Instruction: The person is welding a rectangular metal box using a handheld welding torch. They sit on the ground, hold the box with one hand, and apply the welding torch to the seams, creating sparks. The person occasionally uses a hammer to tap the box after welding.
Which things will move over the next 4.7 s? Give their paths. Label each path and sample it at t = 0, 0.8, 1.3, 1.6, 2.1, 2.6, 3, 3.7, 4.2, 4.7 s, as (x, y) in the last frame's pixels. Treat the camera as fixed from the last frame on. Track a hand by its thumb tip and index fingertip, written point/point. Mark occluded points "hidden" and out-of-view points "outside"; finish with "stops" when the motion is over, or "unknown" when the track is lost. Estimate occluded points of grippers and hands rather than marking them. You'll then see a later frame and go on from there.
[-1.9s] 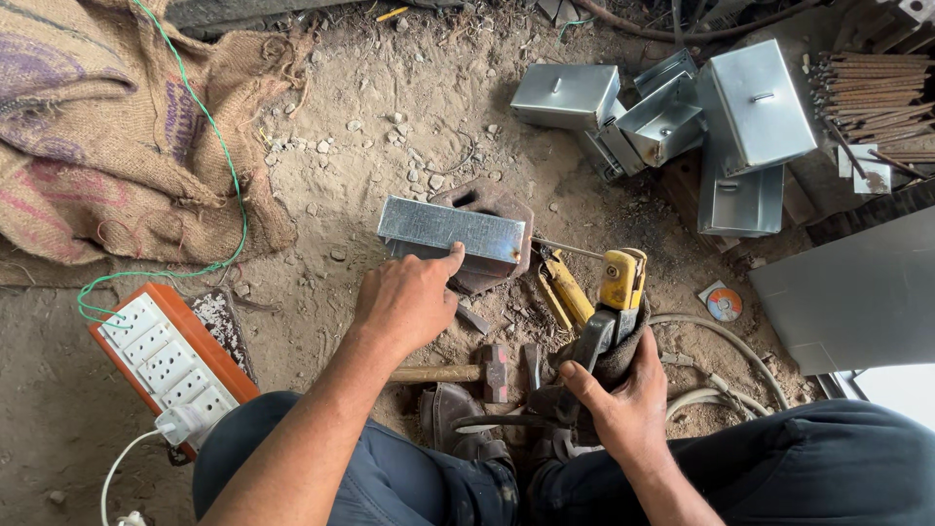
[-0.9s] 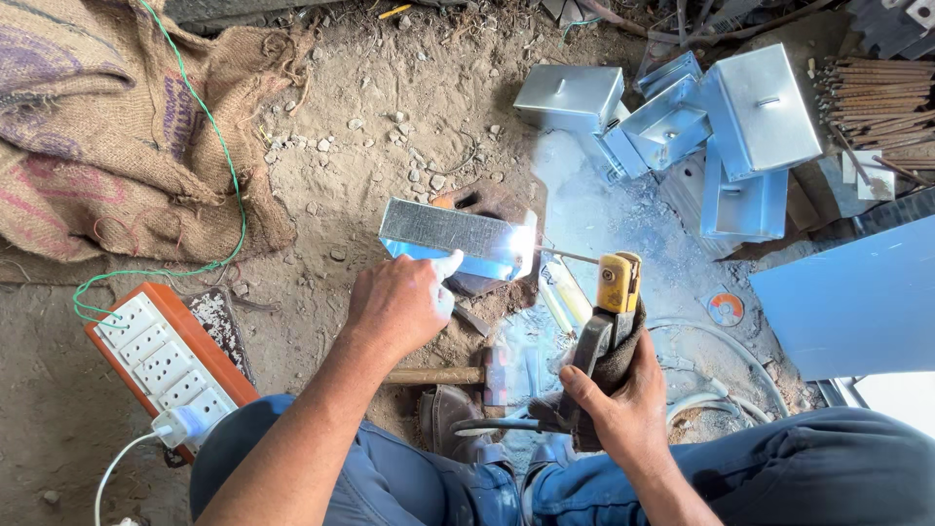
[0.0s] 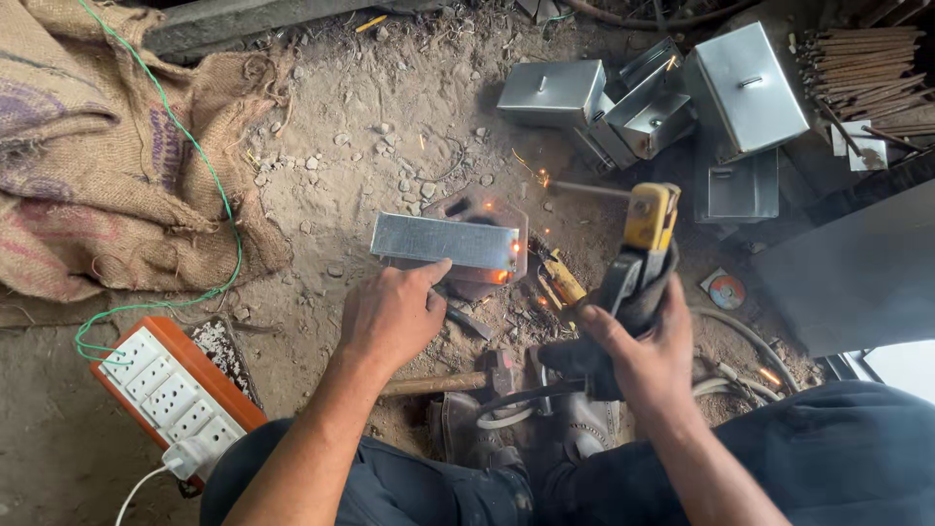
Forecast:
yellow and black welding electrode holder: (637, 256) (608, 286) (607, 286) (607, 286) (623, 283) (618, 288) (616, 297) (611, 304) (606, 319) (605, 318)
left hand: (436, 296)/(448, 260) (432, 291)/(443, 259) (427, 286)/(436, 259) (428, 288)/(438, 260) (428, 292)/(437, 260) (432, 287)/(434, 285) stops
right hand: (587, 312)/(621, 278) (570, 341)/(598, 308) (569, 343)/(599, 307) (570, 342)/(599, 304) (581, 339)/(608, 307) (579, 347)/(606, 313) (578, 356)/(605, 322) (574, 364)/(605, 327) (576, 387)/(606, 345) (574, 386)/(609, 343)

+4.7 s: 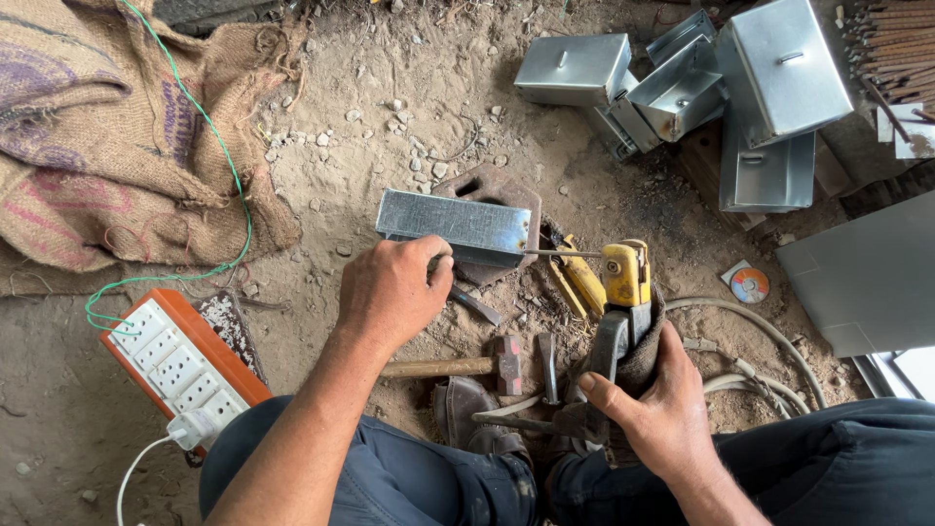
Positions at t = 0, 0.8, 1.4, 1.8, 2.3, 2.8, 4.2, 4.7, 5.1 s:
yellow and black welding electrode holder: (619, 308) (629, 308) (620, 309) (614, 308) (610, 310) (634, 310) (640, 297) (652, 298) (675, 294)
left hand: (445, 263)/(440, 264) (445, 276)/(444, 245) (444, 273)/(446, 252) (439, 278)/(446, 244) (438, 278)/(445, 241) (441, 273)/(448, 244) (445, 262)/(440, 262) (439, 232)/(447, 249) (448, 236)/(452, 244)
right hand: (585, 377)/(623, 334) (586, 378)/(626, 332) (580, 376)/(622, 329) (579, 378)/(613, 328) (578, 379)/(613, 331) (587, 371)/(628, 325) (590, 362)/(629, 320) (600, 354)/(635, 317) (615, 351)/(647, 320)

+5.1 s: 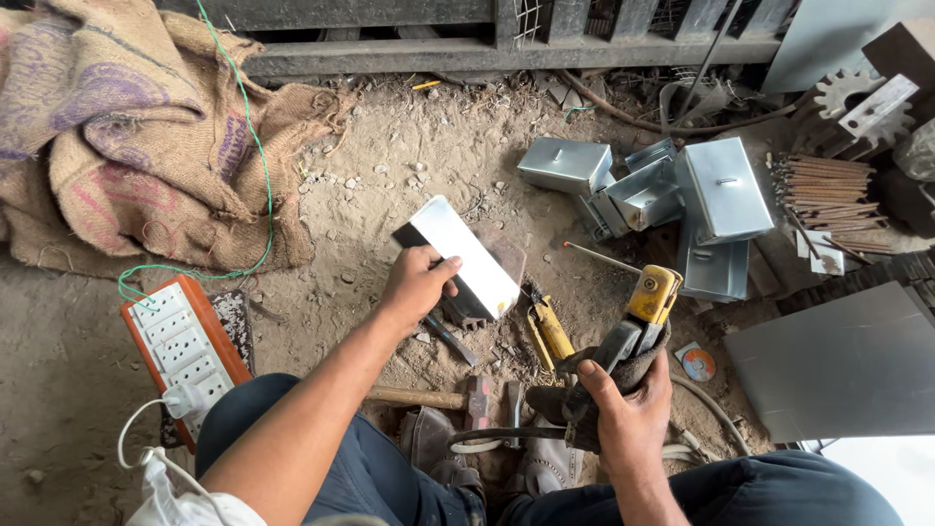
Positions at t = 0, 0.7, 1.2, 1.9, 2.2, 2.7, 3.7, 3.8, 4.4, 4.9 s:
rectangular galvanized metal box: (460, 259) (469, 277) (480, 269) (487, 269) stops
yellow and black welding electrode holder: (637, 324) (651, 343) (622, 339) (610, 329) (609, 329) (611, 329) (609, 333) (608, 333) (606, 327) (604, 326)
left hand: (457, 265)/(459, 273) (454, 267)/(475, 261) (479, 298)/(484, 228) (464, 287)/(484, 240) (466, 278)/(490, 238) (468, 289)/(493, 243) (475, 301)/(490, 250) (472, 299)/(486, 247) (476, 296)/(484, 243) (477, 294)/(477, 250)
right hand: (587, 364)/(614, 346) (605, 380)/(633, 357) (579, 378)/(609, 360) (565, 372)/(601, 353) stops

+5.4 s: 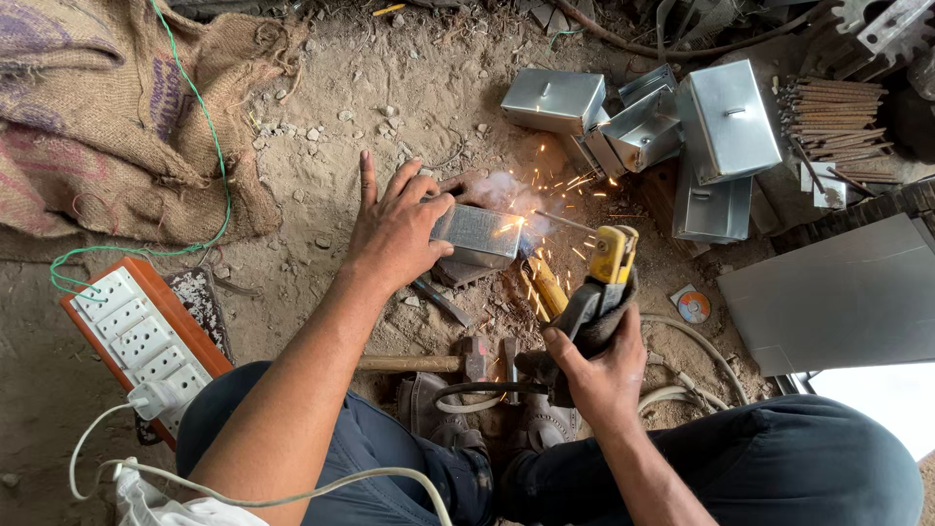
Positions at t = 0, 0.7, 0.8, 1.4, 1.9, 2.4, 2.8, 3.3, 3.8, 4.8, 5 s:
yellow and black welding electrode holder: (599, 285) (587, 283) (587, 285) (603, 287) (602, 286) (594, 287) (591, 285) (626, 286) (599, 303) (588, 305) (589, 304)
left hand: (448, 249)/(447, 208) (448, 253)/(447, 202) (448, 253)/(445, 201) (446, 252)/(443, 215) (450, 245)/(444, 185) (450, 245)/(443, 187) (450, 244)/(443, 186) (447, 224)/(440, 180) (425, 199)/(436, 174) (423, 199)/(431, 173) (417, 196)/(433, 170)
right hand: (551, 334)/(591, 304) (542, 334)/(583, 303) (541, 333)/(581, 303) (552, 331)/(593, 301) (554, 333)/(592, 310) (548, 335)/(586, 309) (547, 333)/(581, 306) (569, 330)/(607, 304) (553, 354)/(590, 323) (544, 355)/(580, 319) (551, 361)/(587, 322)

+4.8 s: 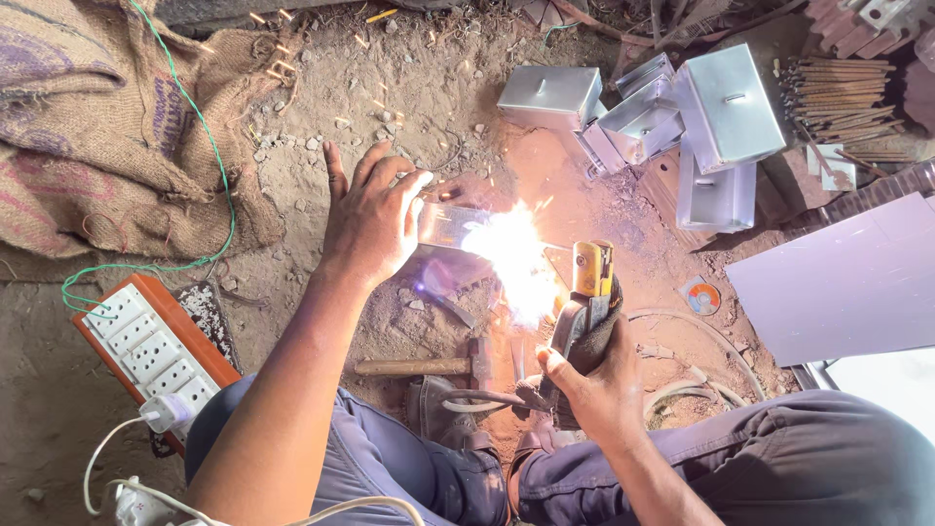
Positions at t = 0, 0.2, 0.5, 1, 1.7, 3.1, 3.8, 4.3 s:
yellow and black welding electrode holder: (586, 300) (587, 299) (607, 295) (590, 303) (586, 304) (609, 297) (600, 292) (589, 289)
right hand: (544, 352)/(579, 314) (552, 357)/(586, 317) (561, 348)/(597, 311) (550, 360)/(590, 320) (547, 361)/(588, 325) (562, 350)/(600, 311) (556, 345)/(597, 313) (545, 344)/(586, 311)

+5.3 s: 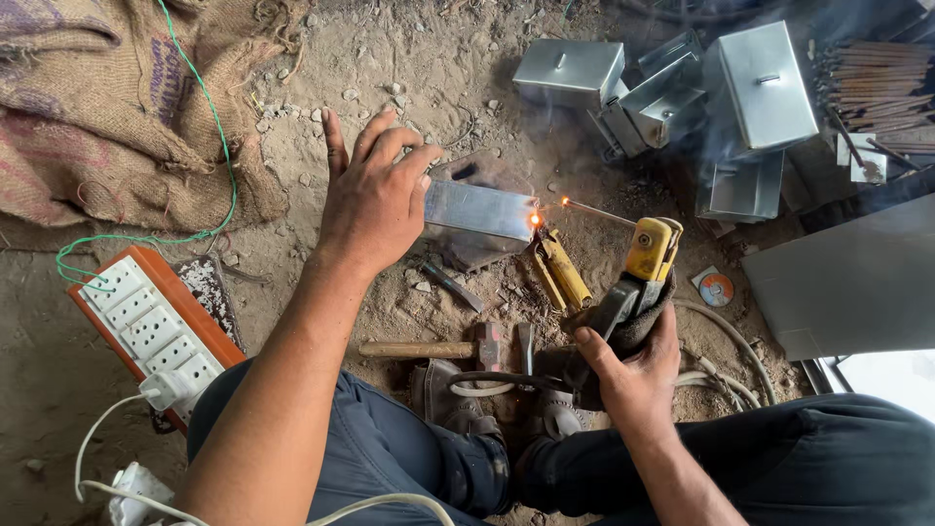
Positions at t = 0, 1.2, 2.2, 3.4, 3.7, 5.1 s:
rectangular galvanized metal box: (465, 212) (477, 222) (488, 190) (463, 199) (448, 203) (487, 228)
yellow and black welding electrode holder: (634, 283) (690, 276) (695, 272) (708, 296) (684, 299) (660, 276)
left hand: (422, 178)/(434, 156) (448, 224)/(469, 183) (467, 227)/(460, 150) (466, 199)/(460, 172) (434, 190)/(453, 162) (482, 214)/(477, 198)
right hand: (583, 335)/(620, 304) (631, 320)/(664, 297) (634, 312)/(666, 294) (652, 334)/(675, 316) (634, 335)/(661, 318) (622, 313)/(639, 296)

